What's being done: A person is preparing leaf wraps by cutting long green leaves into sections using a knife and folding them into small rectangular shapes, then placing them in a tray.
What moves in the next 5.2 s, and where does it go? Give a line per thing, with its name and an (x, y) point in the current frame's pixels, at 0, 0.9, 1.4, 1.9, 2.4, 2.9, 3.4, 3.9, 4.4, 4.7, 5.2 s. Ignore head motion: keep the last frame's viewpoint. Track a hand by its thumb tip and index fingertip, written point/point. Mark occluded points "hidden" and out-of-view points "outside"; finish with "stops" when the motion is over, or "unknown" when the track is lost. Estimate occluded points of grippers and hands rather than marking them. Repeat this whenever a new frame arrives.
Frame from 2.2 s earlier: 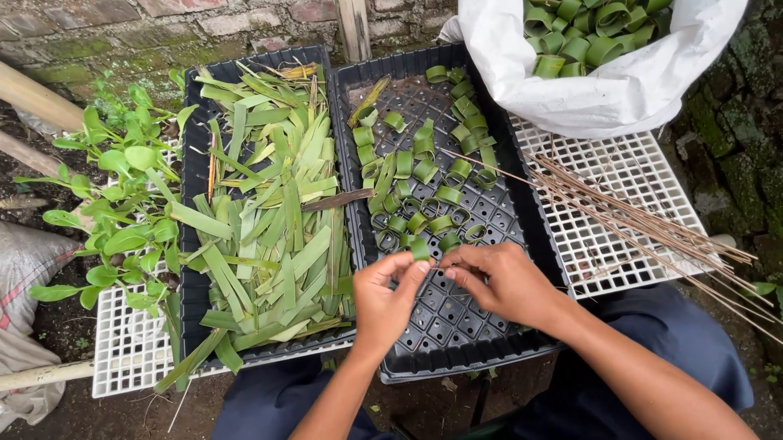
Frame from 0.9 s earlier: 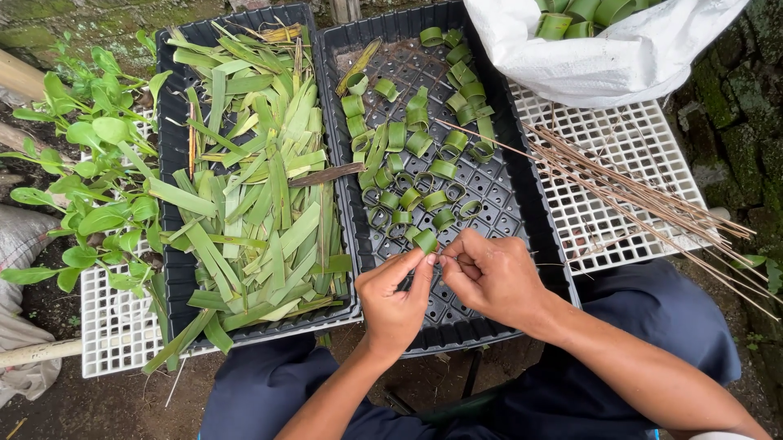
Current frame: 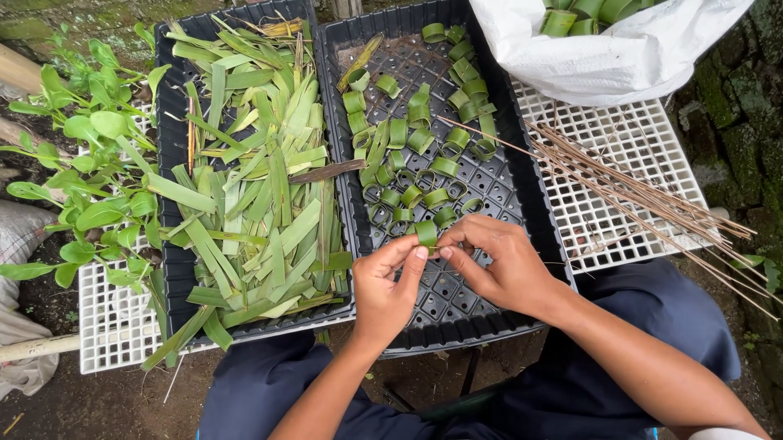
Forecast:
curled green leaf strip: (426, 233) (435, 241) (436, 250) (432, 239) (434, 237) (438, 238) (429, 243) (430, 268) hidden hidden hidden
short thin wooden pin: (437, 249) hidden hidden hidden hidden hidden (443, 208) hidden hidden hidden hidden
left hand: (418, 249)/(429, 237) (430, 257)/(434, 250) (432, 260)/(436, 258) (425, 252)/(431, 247) (428, 250)/(430, 244) (436, 256)/(437, 245) (422, 256)/(430, 250) (422, 269)/(427, 273) (306, 233)/(298, 221) (296, 239)/(271, 216) (298, 224)/(268, 202)
right hand: (442, 245)/(439, 249) (440, 254)/(442, 262) (439, 256)/(438, 263) (448, 248)/(446, 253) (454, 244)/(452, 237) (443, 251)/(443, 258) (466, 224)/(443, 210) (473, 248)/(463, 249) (291, 142)/(299, 143) (264, 137)/(267, 135) (198, 68)/(191, 73)

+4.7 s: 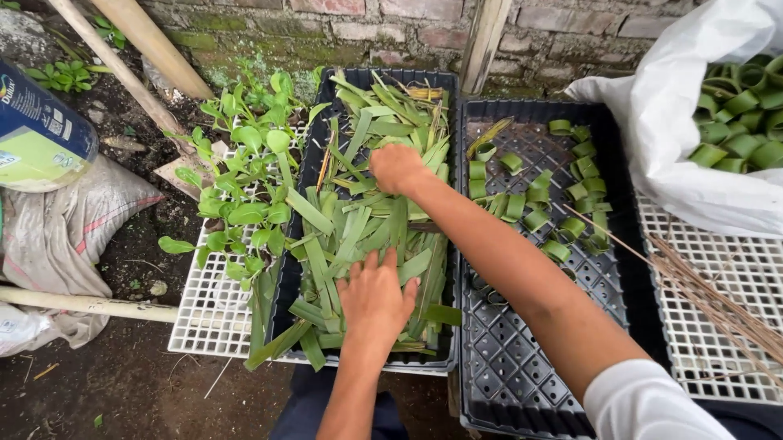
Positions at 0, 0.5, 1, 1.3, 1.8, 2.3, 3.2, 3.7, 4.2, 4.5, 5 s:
long split green leaf strip: hidden (373, 126) (494, 288) (390, 238) hidden hidden hidden hidden hidden hidden hidden
pale green leaf strip: hidden hidden hidden hidden hidden hidden (397, 137) (414, 213) hidden hidden hidden
narrow green leaf strip: hidden hidden hidden hidden hidden hidden hidden (453, 267) (453, 267) (439, 247) hidden
short thin wooden pin: hidden hidden hidden (595, 305) (604, 303) (618, 326) (607, 326) (586, 310) (570, 306) (562, 303) (561, 306)
left hand: (413, 283)/(390, 255) (417, 270)/(391, 241) (480, 289)/(485, 282) (382, 227)/(372, 212) (399, 168)/(380, 183) (398, 163)/(369, 158) (395, 102)/(383, 94) (399, 188)/(400, 187) (402, 246)/(408, 217) (404, 244)/(411, 241) (414, 168)/(394, 181)
right hand: (381, 178)/(383, 177) (387, 121)/(381, 124) (499, 276)/(500, 280) (597, 317)/(588, 310) (591, 325)/(581, 321) (604, 346)/(590, 333) (609, 349)/(595, 340) (584, 329)/(578, 320) (572, 313)/(561, 296) (569, 326)/(561, 315) (563, 328)/(555, 318)

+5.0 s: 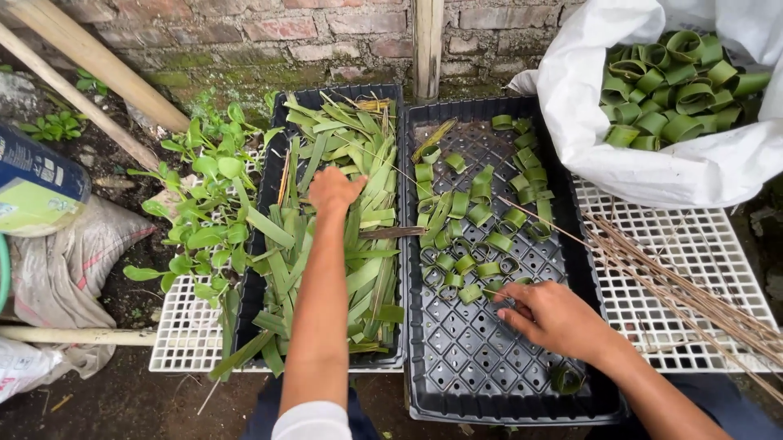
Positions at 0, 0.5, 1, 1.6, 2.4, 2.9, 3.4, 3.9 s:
bunch of green leaf strips: hidden (344, 168) (294, 124) (352, 256) hidden hidden hidden hidden
left hand: (367, 177)/(347, 192) (364, 184)/(355, 182) (292, 100)/(276, 99) (309, 227)/(288, 202) (297, 242)/(299, 233) (365, 274)/(365, 285) (342, 247)/(340, 243) (355, 247)/(360, 251)
right hand: (501, 315)/(496, 306) (509, 321)/(504, 313) (517, 316)/(511, 308) (515, 315)/(510, 307) (508, 323)/(504, 305) (508, 320)/(504, 301) (504, 320)/(499, 302) (519, 319)/(520, 312)

